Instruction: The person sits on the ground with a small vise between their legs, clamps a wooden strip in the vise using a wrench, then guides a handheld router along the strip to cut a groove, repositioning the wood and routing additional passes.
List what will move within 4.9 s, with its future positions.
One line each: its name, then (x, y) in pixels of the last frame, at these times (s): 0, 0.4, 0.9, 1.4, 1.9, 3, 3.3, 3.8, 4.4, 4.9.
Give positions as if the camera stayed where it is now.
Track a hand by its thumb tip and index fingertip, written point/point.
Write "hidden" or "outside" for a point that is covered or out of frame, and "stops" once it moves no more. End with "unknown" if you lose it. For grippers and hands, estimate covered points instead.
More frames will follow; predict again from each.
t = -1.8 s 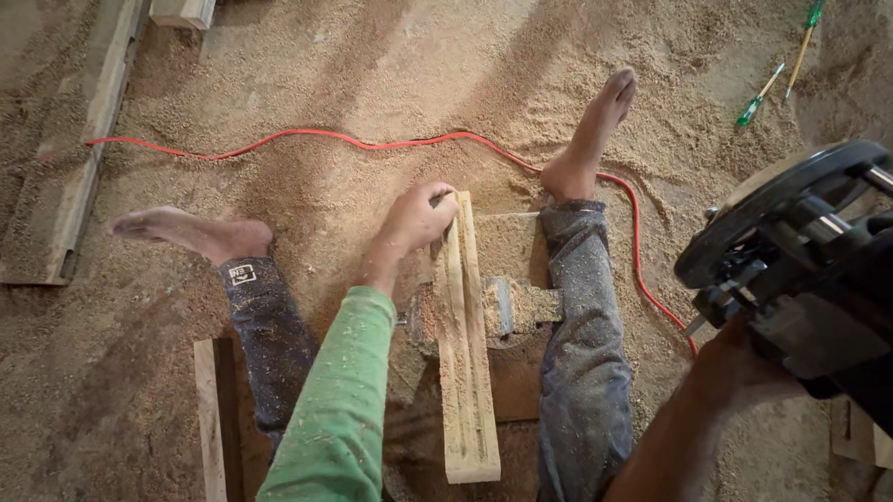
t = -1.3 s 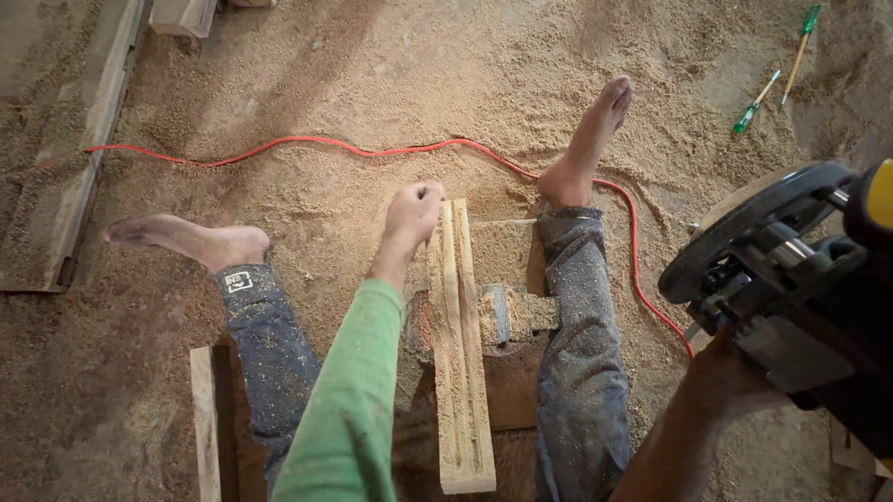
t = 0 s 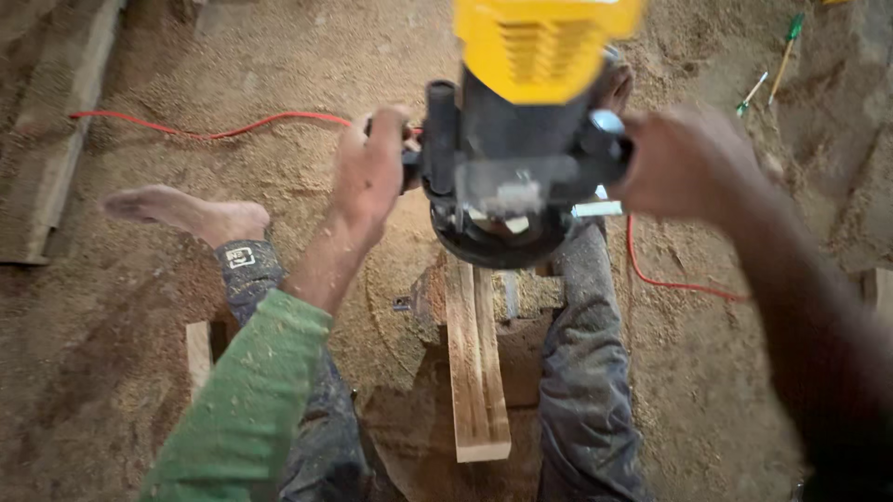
yellow and black plunge router: (523, 125) (472, 116) (471, 129) (471, 143) (473, 136) (471, 117) (469, 138) (469, 136) (469, 126) (467, 126)
left hand: (397, 108)/(408, 142) (376, 115)/(379, 169) (375, 125)/(377, 155) (372, 137)/(377, 166) (376, 129)/(376, 155) (382, 111)/(384, 143) (384, 103)/(378, 133) (382, 88)/(381, 122) (380, 97)/(381, 130) (384, 80)/(383, 131)
right hand: (605, 183)/(613, 153) (550, 163)/(580, 149) (554, 162)/(574, 159) (547, 167)/(551, 154) (550, 159)/(560, 151) (536, 137)/(569, 149) (544, 133)/(562, 126) (549, 134)/(557, 119) (546, 134)/(563, 123) (537, 131)/(563, 120)

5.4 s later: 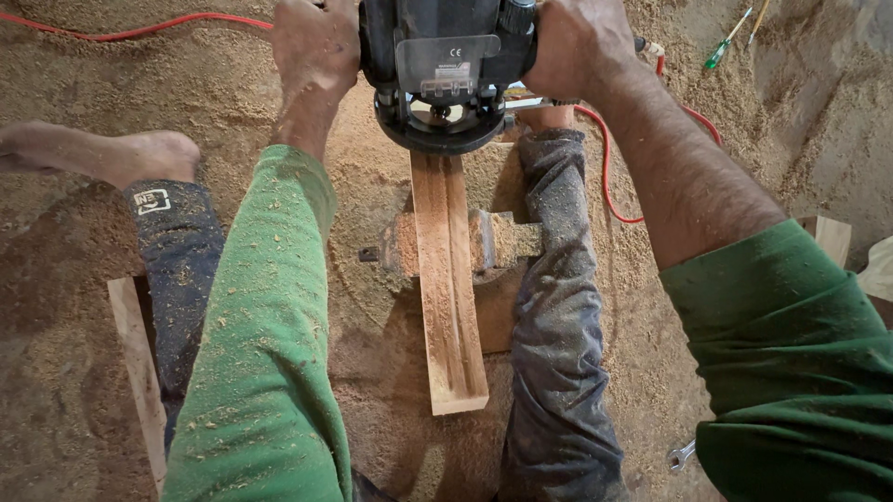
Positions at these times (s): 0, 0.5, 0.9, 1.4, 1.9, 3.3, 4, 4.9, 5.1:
yellow and black plunge router: (444, 49) (442, 49) (442, 56) (444, 30) (725, 49) (759, 314) stops
grooved curved wooden strip: (446, 269) (446, 269) (446, 269) (446, 269) (446, 269) (446, 269) (446, 269) (417, 279) (398, 298)
small metal vise on a base board: (486, 241) (486, 241) (486, 241) (486, 241) (486, 241) (486, 241) (486, 241) (450, 242) (423, 252)
left hand: outside/(342, 29) outside/(333, 7) outside/(328, 6) outside outside/(448, 11) (454, 375)/(459, 353) (355, 332)/(387, 287) (374, 174)/(385, 170) (327, 211)/(338, 191)
right hand: (526, 54)/(545, 44) (516, 49)/(526, 26) unknown

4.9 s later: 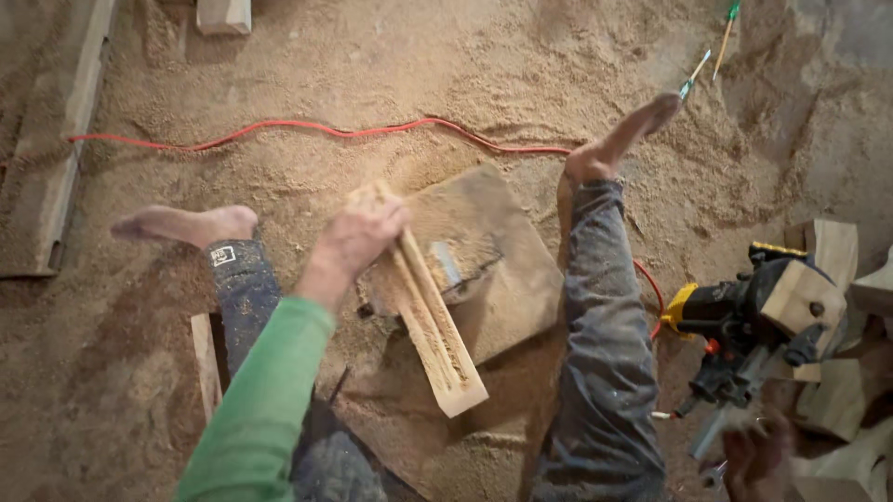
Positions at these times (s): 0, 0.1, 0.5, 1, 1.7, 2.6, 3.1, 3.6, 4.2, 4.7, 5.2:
yellow and black plunge router: (756, 318) (756, 318) (756, 318) (756, 318) (756, 318) (756, 318) (756, 318) (750, 316) (763, 291) (544, 303) (547, 315)
grooved curved wooden strip: (423, 300) (407, 316) (393, 353) (450, 254) (508, 188) (487, 218) (500, 223) (502, 203) stops
small metal vise on a base board: (449, 268) (427, 278) (401, 305) (410, 232) (453, 216) (446, 238) (451, 244) stops
left hand: (386, 219)/(394, 216) (351, 251)/(358, 235) (323, 353)/(314, 282) (413, 322)/(369, 299) (386, 276)/(341, 260) (472, 258)/(431, 232) (490, 284)/(465, 252) (463, 343)/(421, 310) (563, 259)/(531, 195) (449, 276)/(444, 277) (446, 277)/(443, 279)
right hand: (714, 372)/(694, 350) (703, 367)/(684, 342) (518, 416)/(536, 376) (543, 193)/(565, 179) (523, 260)/(509, 263) (602, 396)/(602, 358) (719, 378)/(686, 363) (710, 346)/(694, 330) (691, 358)/(715, 337) (612, 291)/(612, 279) (580, 312)/(592, 295)

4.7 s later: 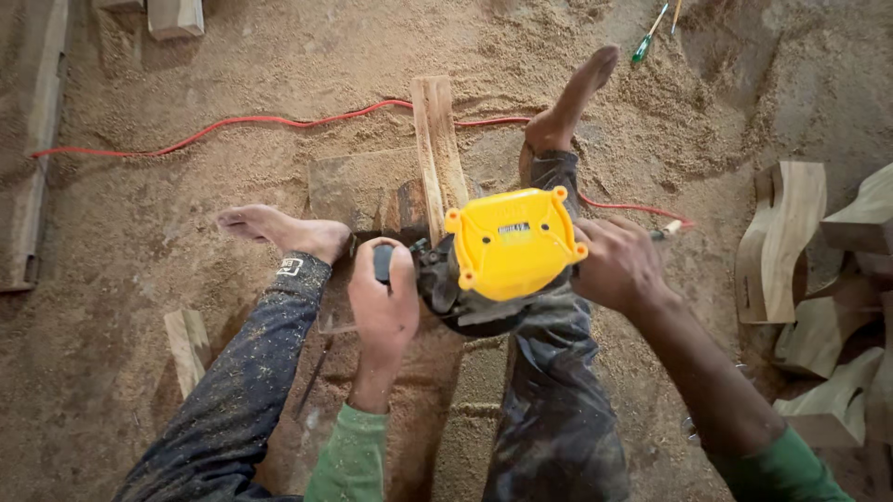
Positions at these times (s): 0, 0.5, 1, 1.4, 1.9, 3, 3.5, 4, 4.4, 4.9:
yellow and black plunge router: (495, 262) (497, 273) (502, 324) (505, 319) (486, 238) (486, 248) (494, 293) (498, 315) (498, 326) (496, 333)
left hand: (400, 245)/(399, 248) (395, 246)/(395, 249) (400, 293)/(403, 296) (400, 287)/(404, 294) (387, 221)/(384, 231) (387, 228)/(388, 236) (395, 253)/(395, 255) (399, 273)/(401, 277) (403, 285)/(401, 288) (398, 296)/(400, 297)
right hand: (572, 248)/(571, 236) (542, 272)/(553, 254) (543, 301)/(550, 265) (553, 291)/(560, 271) (546, 246)/(560, 241) (546, 254)/(553, 241) (541, 264)/(558, 265) (549, 281)/(563, 274) (549, 294)/(563, 283) (548, 302)/(559, 293)

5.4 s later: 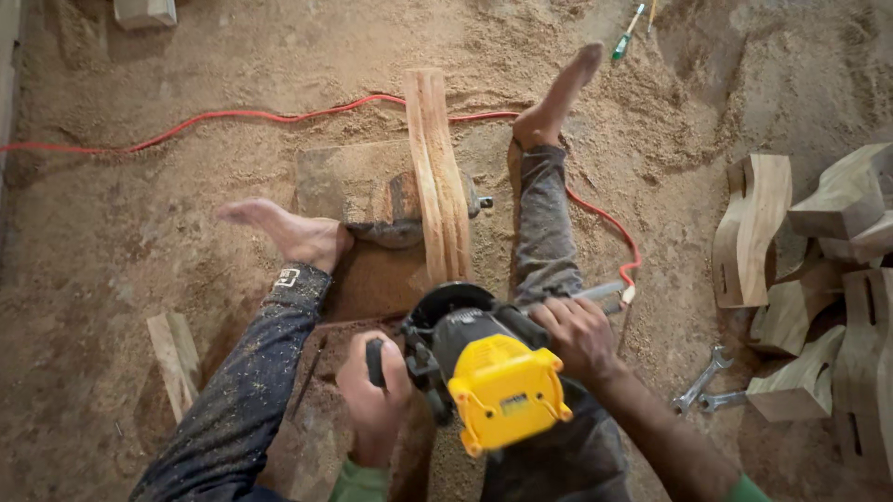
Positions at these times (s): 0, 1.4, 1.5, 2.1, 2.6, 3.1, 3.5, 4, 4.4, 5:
yellow and black plunge router: (486, 370) (517, 240) (504, 241) (490, 256) (493, 287) (492, 287) (495, 282) (497, 254) (494, 230) (485, 191)
left hand: (388, 342)/(390, 341) (411, 205)/(403, 212) (401, 209)/(397, 218) (390, 231)/(385, 233) (394, 255)/(394, 262) (391, 255)/(391, 258) (392, 246)/(391, 251) (390, 218)/(388, 223) (386, 198)/(384, 204) (381, 167)/(378, 176)
right hand: (534, 329)/(538, 316) (549, 245)/(553, 220) (543, 243)/(550, 224) (531, 253)/(544, 229) (544, 258)/(554, 244) (542, 263)/(548, 243) (543, 252)/(552, 240) (545, 229)/(559, 225) (533, 221)/(560, 219) (518, 196)/(535, 181)

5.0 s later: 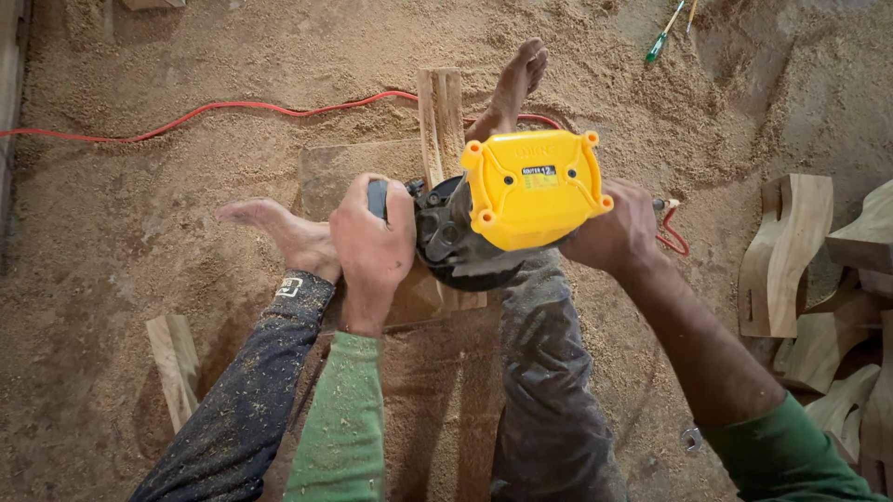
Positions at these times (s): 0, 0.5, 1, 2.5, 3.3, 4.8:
yellow and black plunge router: (505, 209) (500, 174) (495, 154) (479, 120) (475, 109) (458, 94)
left hand: (395, 181)/(391, 188) (391, 155)/(386, 174) (389, 141)/(381, 158) (381, 110)/(376, 127) (378, 94)/(371, 112) (483, 272)/(410, 224)
right hand: (539, 213)/(559, 198) (545, 189)/(564, 187) (530, 181)/(549, 161) (517, 146)/(540, 136) (512, 132)/(535, 122) (513, 112)/(530, 114)

